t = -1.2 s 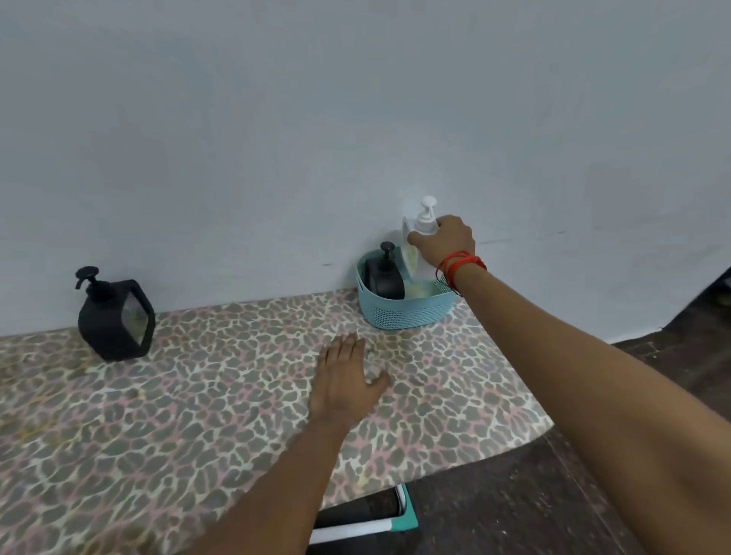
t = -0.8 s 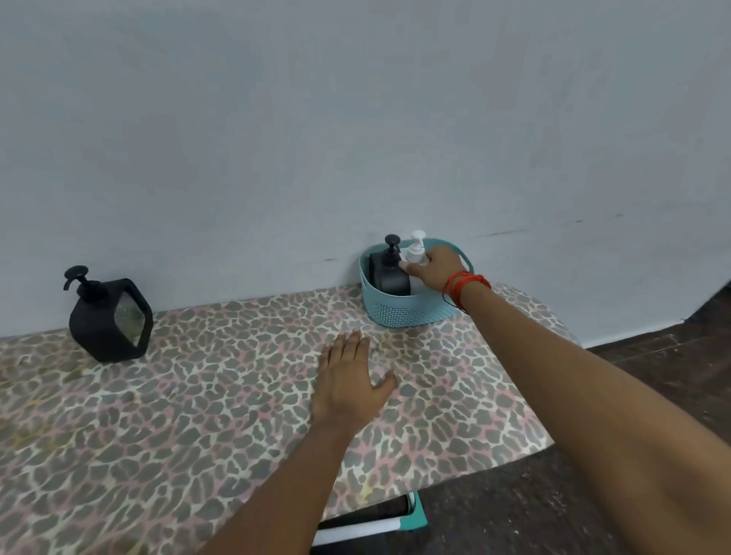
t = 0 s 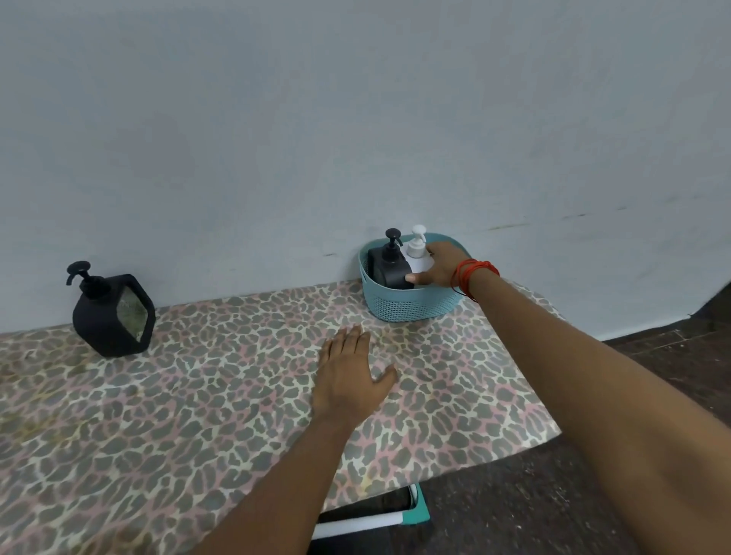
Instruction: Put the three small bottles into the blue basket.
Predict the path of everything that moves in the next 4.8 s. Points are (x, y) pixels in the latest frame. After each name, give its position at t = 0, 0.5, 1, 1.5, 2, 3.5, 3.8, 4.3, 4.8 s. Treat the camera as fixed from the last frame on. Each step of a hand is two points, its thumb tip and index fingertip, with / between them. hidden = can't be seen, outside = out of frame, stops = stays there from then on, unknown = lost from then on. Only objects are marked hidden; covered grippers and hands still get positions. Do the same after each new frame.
small black pump bottle: (113, 314) (113, 314) (113, 314) (109, 316) (210, 272) (444, 257) stops
left hand: (393, 361)/(364, 325) (338, 381)/(318, 345) (83, 450)/(79, 417) (90, 437)/(70, 404) (229, 397)/(210, 361) (391, 319)/(360, 293) (408, 280)/(385, 238) (410, 284)/(394, 242) (418, 288)/(397, 242)
right hand: (405, 278)/(417, 267) (380, 285)/(385, 276) (90, 317)/(148, 314) (64, 317)/(101, 305) (187, 274)/(211, 274) (430, 265)/(457, 261) (431, 271)/(454, 259) (438, 282)/(437, 244) (434, 283)/(421, 246)

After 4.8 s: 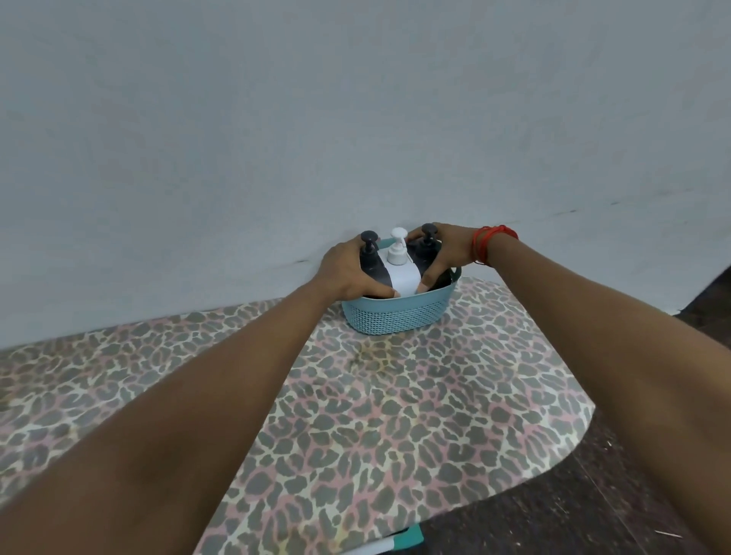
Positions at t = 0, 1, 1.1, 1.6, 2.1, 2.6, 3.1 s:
clear dish soap pump bottle: outside outside outside outside outside outside (115, 315)
left hand: (399, 296)/(375, 245) (388, 298)/(349, 228) (363, 302)/(325, 241) outside outside outside (122, 379)/(107, 344)
right hand: (417, 290)/(402, 249) (439, 262)/(476, 228) (439, 264)/(464, 236) (84, 419)/(126, 343) outside outside (117, 375)/(149, 326)

